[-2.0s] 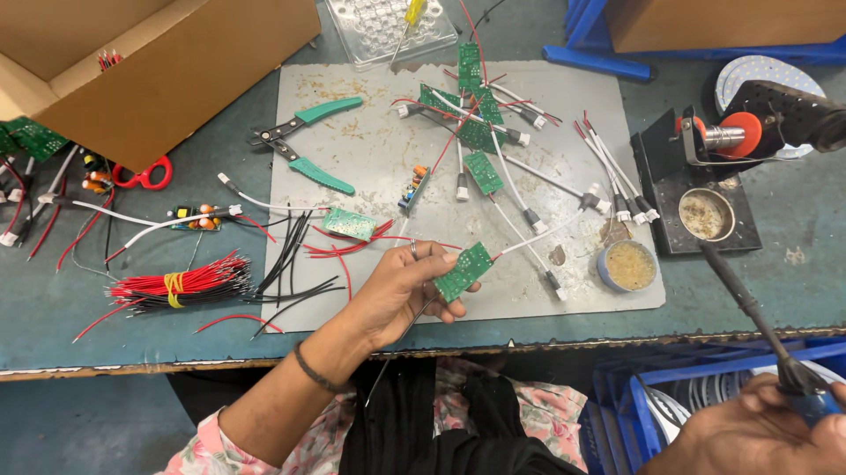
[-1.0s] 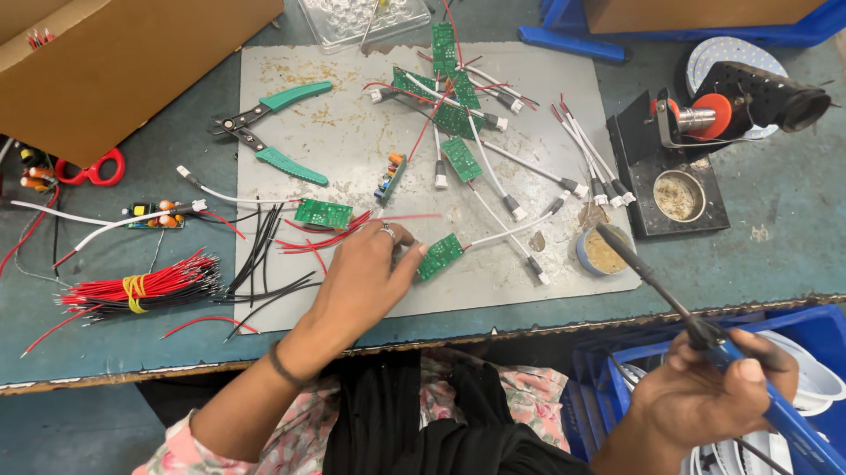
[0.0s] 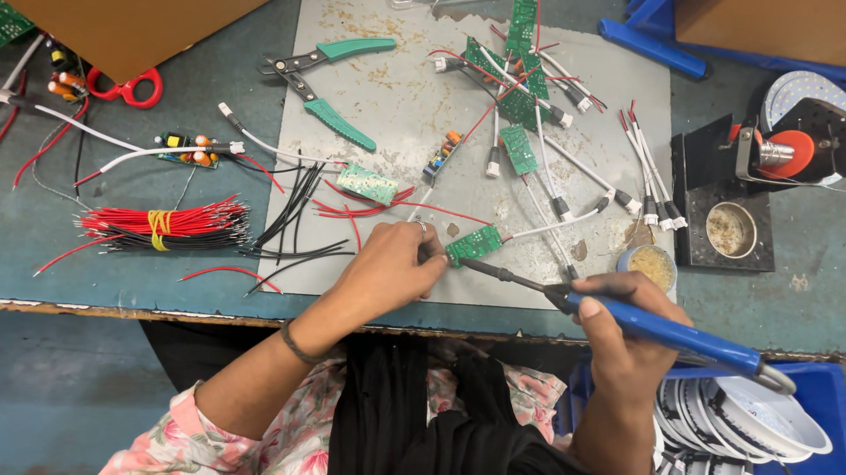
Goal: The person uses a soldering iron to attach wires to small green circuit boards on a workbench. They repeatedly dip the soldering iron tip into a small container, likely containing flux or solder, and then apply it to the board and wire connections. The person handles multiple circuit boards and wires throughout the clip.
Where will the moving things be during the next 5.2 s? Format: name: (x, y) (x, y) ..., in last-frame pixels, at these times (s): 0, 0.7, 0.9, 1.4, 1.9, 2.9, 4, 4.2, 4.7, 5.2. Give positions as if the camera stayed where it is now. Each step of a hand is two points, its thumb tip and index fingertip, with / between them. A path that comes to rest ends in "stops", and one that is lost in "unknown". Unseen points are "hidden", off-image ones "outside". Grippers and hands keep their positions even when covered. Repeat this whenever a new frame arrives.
blue soldering iron: (608, 310) (588, 284) (588, 285) (597, 284) (587, 280) (582, 275) (683, 310) (700, 310) (686, 314) (686, 333)
left hand: (442, 259)/(437, 262) (440, 260)/(436, 256) (440, 260)/(436, 256) (436, 260)/(436, 256) (437, 256)/(437, 254) (432, 255)/(427, 253) (371, 240)/(371, 232) (263, 199)/(263, 181) (348, 230)/(346, 221) (367, 187)/(379, 165)
right hand: (587, 300)/(588, 282) (563, 276)/(565, 262) (560, 276)/(561, 262) (568, 273)/(572, 256) (560, 274)/(561, 257) (554, 270)/(558, 252) (708, 301)/(699, 287) (724, 324)/(711, 305) (715, 327)/(704, 318) (704, 338)/(695, 339)

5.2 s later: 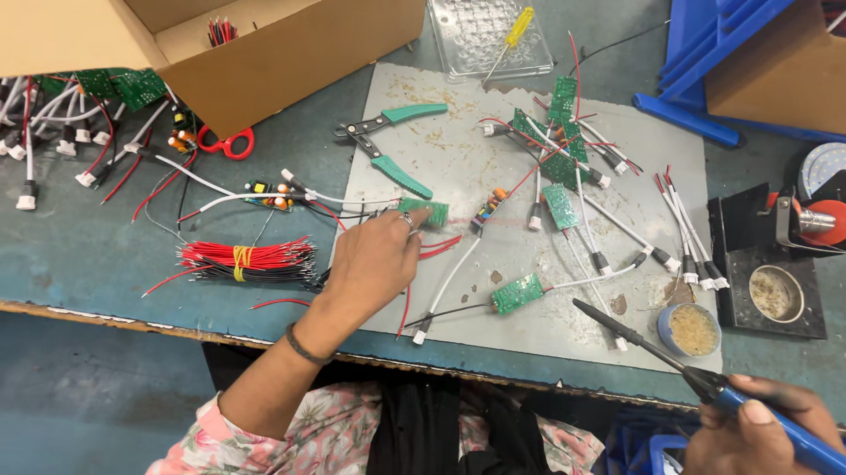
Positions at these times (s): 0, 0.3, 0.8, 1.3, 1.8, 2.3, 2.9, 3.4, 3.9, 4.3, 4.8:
blue soldering iron: (734, 400) (731, 395) (744, 404) outside outside outside outside outside (774, 410) (768, 392) (777, 403)
short red wire: hidden hidden (439, 245) (621, 289) hidden hidden (690, 305) (610, 302) (429, 307) (425, 303) (422, 300)
left hand: (414, 238)/(425, 219) (432, 245)/(426, 240) (437, 235)/(434, 230) (611, 295)/(610, 283) (666, 301)/(661, 291) (670, 304)/(667, 297) (683, 306)/(679, 300) (608, 312)/(599, 299) (422, 314)/(420, 305) (425, 306)/(421, 299) (430, 306)/(426, 296)
right hand: (754, 406)/(745, 407) (747, 404)/(740, 402) (763, 431)/(752, 425) outside outside outside outside outside (760, 389)/(763, 380) (752, 370)/(757, 363) (766, 382)/(767, 373)

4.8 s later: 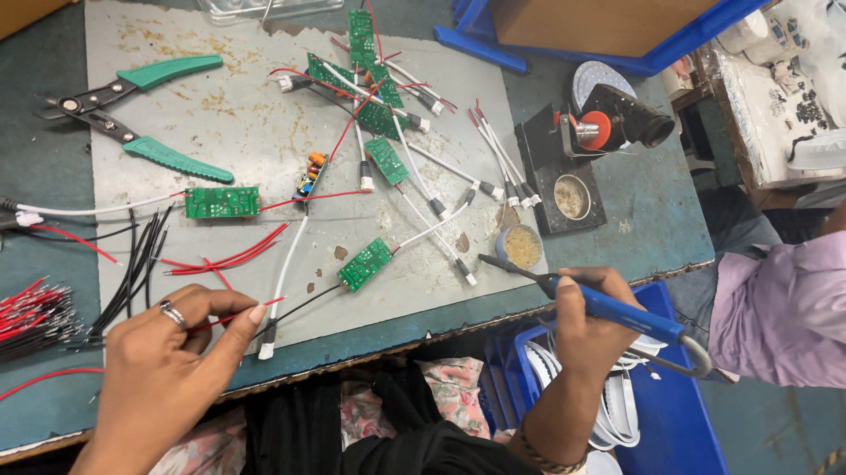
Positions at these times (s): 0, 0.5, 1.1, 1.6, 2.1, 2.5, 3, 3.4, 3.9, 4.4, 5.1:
blue soldering iron: (578, 294) (579, 287) (575, 289) (549, 294) (532, 297) (504, 300) (487, 292) (481, 289) (491, 288) (489, 288) (479, 289)
short red wire: (241, 314) (273, 324) (314, 301) (316, 310) (318, 309) (319, 306) (321, 307) (320, 307) (321, 307) (324, 306) (328, 305)
left hand: (255, 317)/(245, 306) (276, 328)/(266, 327) (314, 304)/(303, 304) (315, 314)/(302, 315) (318, 315)/(303, 324) (317, 316)/(303, 322) (317, 316)/(303, 320) (317, 315)/(302, 320) (317, 316)/(302, 318) (317, 314)/(307, 313) (319, 310)/(312, 304)
right hand: (569, 281)/(568, 272) (608, 282)/(588, 280) (604, 278)/(580, 276) (573, 287)/(563, 281) (548, 291)/(543, 280) (506, 293)/(509, 284) (478, 282)/(483, 277) (472, 280)/(474, 272) (483, 279)/(485, 272) (482, 279)/(485, 268) (472, 280)/(474, 271)

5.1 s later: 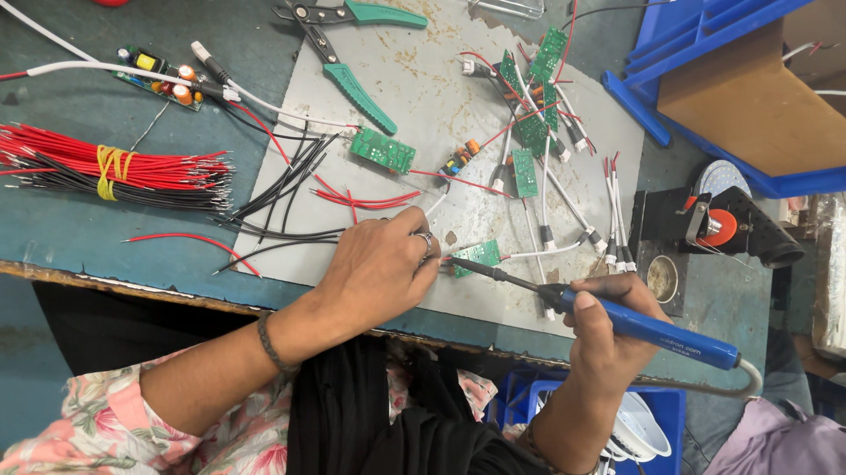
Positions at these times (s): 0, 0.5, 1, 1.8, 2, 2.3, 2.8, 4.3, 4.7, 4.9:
blue soldering iron: (587, 305) (592, 306) (589, 307) (593, 307) (590, 306) (588, 305) (589, 306) (612, 317) (619, 328) (619, 335)
right hand: (587, 295)/(586, 288) (595, 295)/(595, 289) (594, 296)/(593, 290) (596, 297)/(596, 290) (595, 296)/(593, 289) (592, 295)/(590, 288) (591, 297)/(591, 291) (621, 310)/(622, 305) (633, 326)/(629, 320) (631, 332)/(625, 325)

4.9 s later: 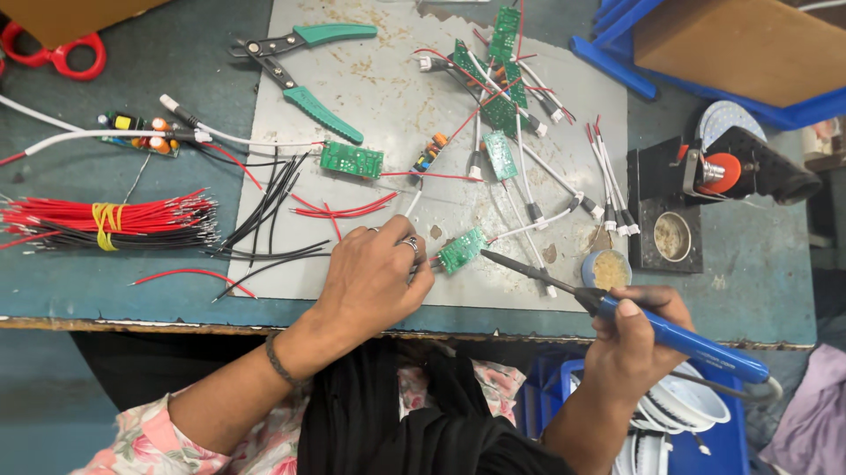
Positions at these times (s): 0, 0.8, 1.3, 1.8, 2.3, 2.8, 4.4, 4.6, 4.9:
blue soldering iron: (619, 311) (580, 289) (576, 284) (584, 285) (622, 277) (607, 274) hidden hidden (643, 293)
right hand: (630, 306)/(625, 300) (567, 278)/(566, 269) (560, 274)/(560, 265) (573, 276)/(573, 268) (642, 290)/(644, 263) (609, 295)/(621, 265) unknown

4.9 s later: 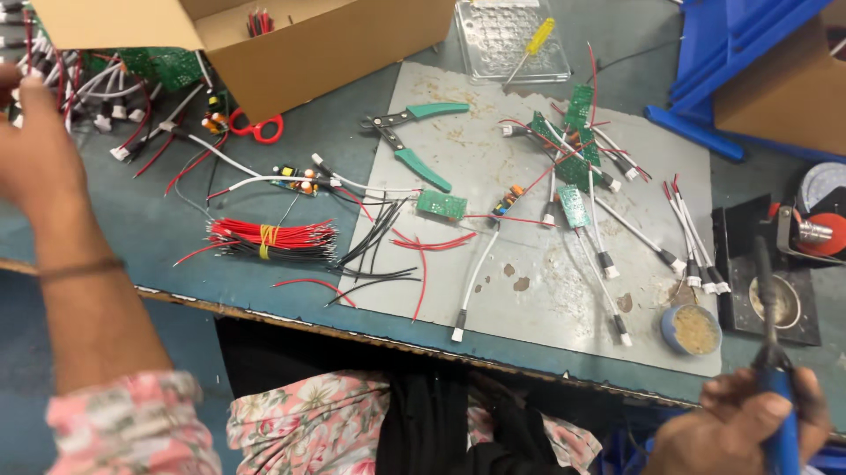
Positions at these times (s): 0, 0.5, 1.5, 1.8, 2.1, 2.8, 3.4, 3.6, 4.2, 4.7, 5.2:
blue soldering iron: (775, 376) (661, 359) (655, 354) (709, 370) (747, 394) (741, 400) (722, 399) (705, 385) (629, 369) (668, 379) (640, 350)
green circuit board with white cable and red lead: (442, 205) (470, 211) (482, 208) (529, 224) (532, 345) (547, 337) (532, 289) (529, 273) (535, 323) stops
circuit board with orange capacitors: (506, 202) (506, 202) (506, 202) (506, 202) (506, 202) (506, 202) (552, 191) stops
left hand: (41, 96)/(34, 76) (458, 226)/(460, 192) (473, 223)/(465, 197) (501, 235)/(522, 195) (540, 323)/(544, 321) (532, 390)/(509, 377) (495, 295)/(498, 289) (494, 274)/(500, 271) (500, 313)/(499, 309) (502, 316)/(496, 315) (496, 316)/(493, 316)
right hand: (777, 408)/(791, 385) (656, 369)/(673, 352) (651, 368)/(667, 354) (697, 387)/(723, 375) (739, 426)/(768, 410) (737, 437)/(764, 418) (728, 427)/(740, 397) (716, 414)/(725, 385) (639, 400)/(647, 363) (661, 366)/(656, 360) (616, 336)/(619, 331)

